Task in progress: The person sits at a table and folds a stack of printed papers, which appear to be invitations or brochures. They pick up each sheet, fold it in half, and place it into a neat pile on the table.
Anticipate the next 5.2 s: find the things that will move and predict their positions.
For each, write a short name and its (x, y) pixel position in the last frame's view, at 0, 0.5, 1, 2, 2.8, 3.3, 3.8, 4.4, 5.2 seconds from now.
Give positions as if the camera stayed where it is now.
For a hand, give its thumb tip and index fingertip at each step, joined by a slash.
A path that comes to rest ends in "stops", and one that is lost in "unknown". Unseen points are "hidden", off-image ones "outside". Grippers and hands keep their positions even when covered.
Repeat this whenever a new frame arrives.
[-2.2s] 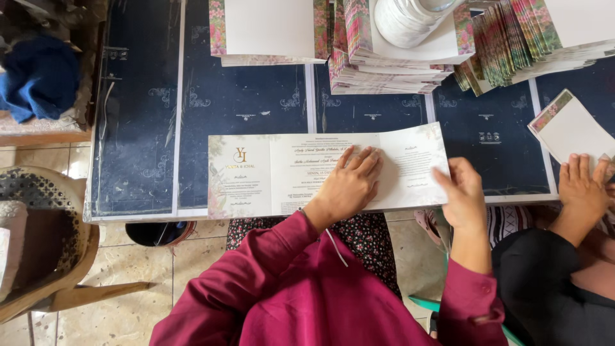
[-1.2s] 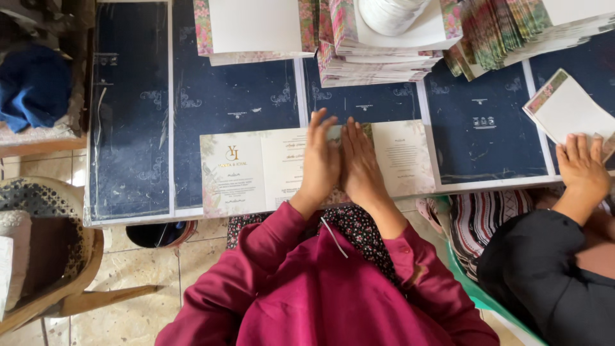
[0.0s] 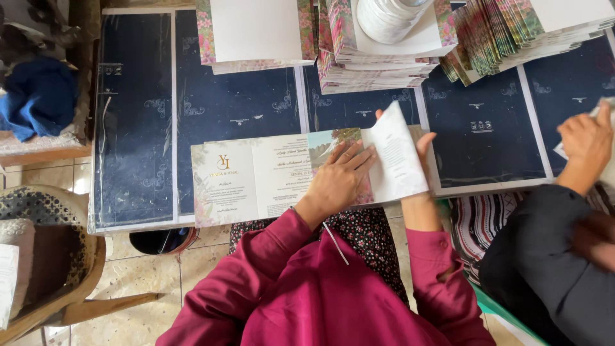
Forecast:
floral invitation cards with gold monogram: (281, 177) (277, 180) (284, 179) (273, 179) (274, 185) (265, 185) (263, 184) (263, 187) (258, 188)
left hand: (365, 184)/(377, 161) (326, 148)/(322, 121) (378, 185)/(385, 174) (364, 185)/(370, 166) (377, 186)/(381, 175) (363, 190)/(374, 164) (361, 179)/(369, 161) (366, 183)/(378, 179) (360, 190)/(372, 167)
right hand: (433, 135)/(388, 119) (334, 169)/(344, 138) (393, 164)/(425, 154) (384, 153)/(362, 126) (396, 168)/(427, 160) (469, 159)/(431, 144) (385, 156)/(365, 126) (396, 164)/(426, 147) (470, 153)/(419, 136)

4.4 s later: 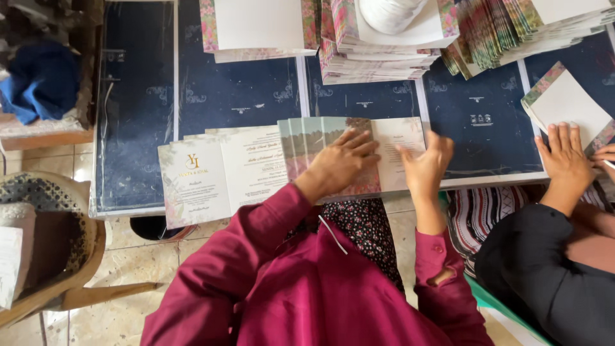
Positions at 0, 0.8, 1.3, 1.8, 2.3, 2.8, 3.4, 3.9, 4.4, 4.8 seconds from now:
floral invitation cards with gold monogram: (264, 171) (259, 171) (260, 172) (256, 175) (253, 173) (249, 171) (251, 173) (242, 170) stops
left hand: (366, 169)/(378, 165) (360, 176)/(373, 153) (327, 138)/(320, 102) (375, 175)/(381, 162) (362, 175)/(370, 156) (356, 175)/(370, 152) (356, 164)/(380, 146) (360, 175)/(365, 164) (357, 175)/(370, 153) (312, 129)/(316, 96)
right hand: (396, 152)/(426, 135) (470, 138)/(419, 122) (336, 156)/(349, 127) (395, 157)/(426, 150) (406, 159)/(432, 145) (429, 133)/(382, 113) (387, 155)/(379, 143) (393, 159)/(427, 148) (446, 123)/(400, 106) (332, 152)/(345, 123)

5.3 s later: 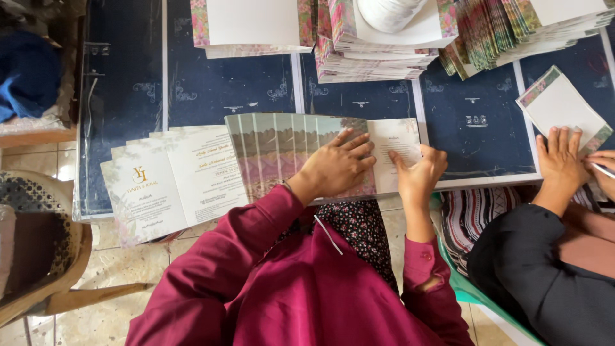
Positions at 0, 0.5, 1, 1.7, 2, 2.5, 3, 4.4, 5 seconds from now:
floral invitation cards with gold monogram: (235, 168) (226, 168) (225, 165) (228, 165) (228, 170) (226, 166) (220, 164) (217, 165) (214, 165)
left hand: (368, 178)/(377, 165) (355, 179)/(366, 158) (352, 176)/(368, 153) (350, 176)/(366, 149) (364, 176)/(373, 161) (356, 178)/(363, 162) (352, 173)/(358, 160) (358, 180)/(367, 159) (322, 142)/(328, 121)
right hand: (388, 160)/(420, 153) (407, 160)/(429, 147) (396, 137)/(372, 109) (390, 150)/(398, 136) (397, 158)/(420, 154) (440, 147)/(426, 131) (365, 144)/(357, 116) (458, 143)/(409, 123) (332, 153)/(346, 125)

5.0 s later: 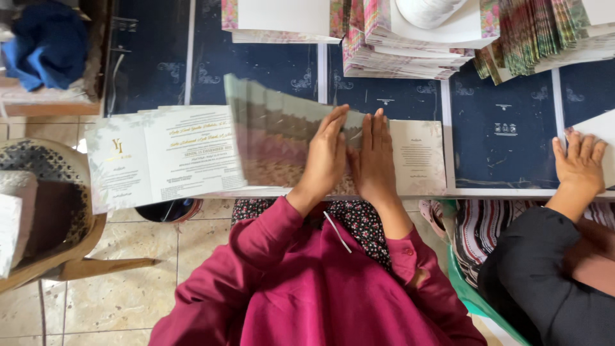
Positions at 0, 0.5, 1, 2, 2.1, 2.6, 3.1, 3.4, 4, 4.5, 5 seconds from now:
floral invitation cards with gold monogram: (231, 154) (241, 156) (323, 158) (162, 116) (160, 114) (155, 116) (157, 108) stops
floral invitation cards with gold monogram: hidden hidden hidden (313, 167) (313, 167) (313, 167) (323, 162) (323, 160) (299, 154) (299, 159) (293, 158)
left hand: (342, 140)/(350, 119) (236, 139)/(259, 130) (382, 180)/(385, 163) (113, 216)/(118, 210) (108, 219)/(115, 219) (113, 184)/(83, 195) (385, 184)/(402, 157) (380, 184)/(389, 162) (370, 179)/(380, 163) (374, 176)/(395, 168) (376, 178)/(385, 166)
right hand: (350, 151)/(367, 123) (397, 171)/(394, 157) (384, 182)/(407, 162) (201, 79)/(211, 4) (200, 81)/outside (416, 153)/(438, 135) (407, 175)/(440, 163) (412, 179)/(442, 163) (397, 148)/(381, 114) (404, 155)/(429, 140) (412, 166)/(443, 156)

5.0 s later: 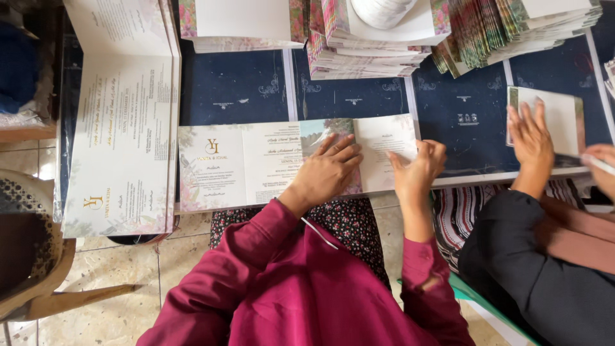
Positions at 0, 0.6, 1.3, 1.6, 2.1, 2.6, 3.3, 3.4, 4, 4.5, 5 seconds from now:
floral invitation cards with gold monogram: (271, 163) (271, 160) (270, 166) (258, 164) (259, 161) (261, 165) (253, 165) (251, 164) (256, 161) (255, 165) (238, 168)
left hand: (355, 176)/(363, 164) (353, 175)/(363, 159) (366, 180)/(374, 172) (353, 179)/(356, 168) (351, 177)/(363, 158) (323, 153)/(324, 121) (351, 180)/(357, 170) (350, 181)/(358, 168) (349, 179)/(360, 163) (332, 165)/(352, 133) (346, 175)/(349, 167)
right hand: (389, 162)/(417, 150) (386, 146)/(362, 114) (382, 160)/(412, 152) (385, 162)/(415, 152) (440, 137)/(391, 113) (331, 155)/(337, 129) (384, 158)/(413, 149) (390, 163)/(415, 147) (401, 145)/(367, 113) (346, 157)/(335, 131) (381, 158)/(414, 148)

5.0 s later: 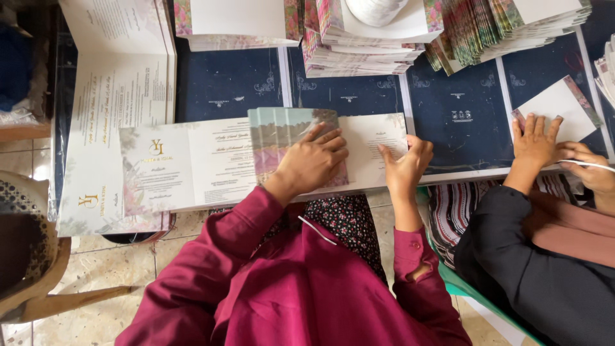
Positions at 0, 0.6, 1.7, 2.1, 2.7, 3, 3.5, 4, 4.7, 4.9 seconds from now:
floral invitation cards with gold monogram: (234, 161) (230, 157) (226, 159) (225, 159) (222, 156) (225, 158) (222, 158) (222, 157) (218, 155) (240, 156)
left hand: (342, 170)/(344, 162) (339, 171)/(353, 150) (343, 174)/(351, 163) (343, 175)/(351, 157) (334, 161)/(341, 152) (325, 159)/(345, 126) (347, 173)/(355, 165) (342, 173)/(353, 156) (310, 142)/(312, 120) (237, 147)/(236, 115)
right hand: (376, 153)/(408, 143) (400, 123)/(359, 105) (379, 150)/(407, 143) (402, 154)/(411, 133) (342, 141)/(337, 112) (356, 146)/(339, 123) (374, 150)/(405, 141) (431, 130)/(386, 104) (329, 140)/(339, 115) (373, 158)/(367, 147)

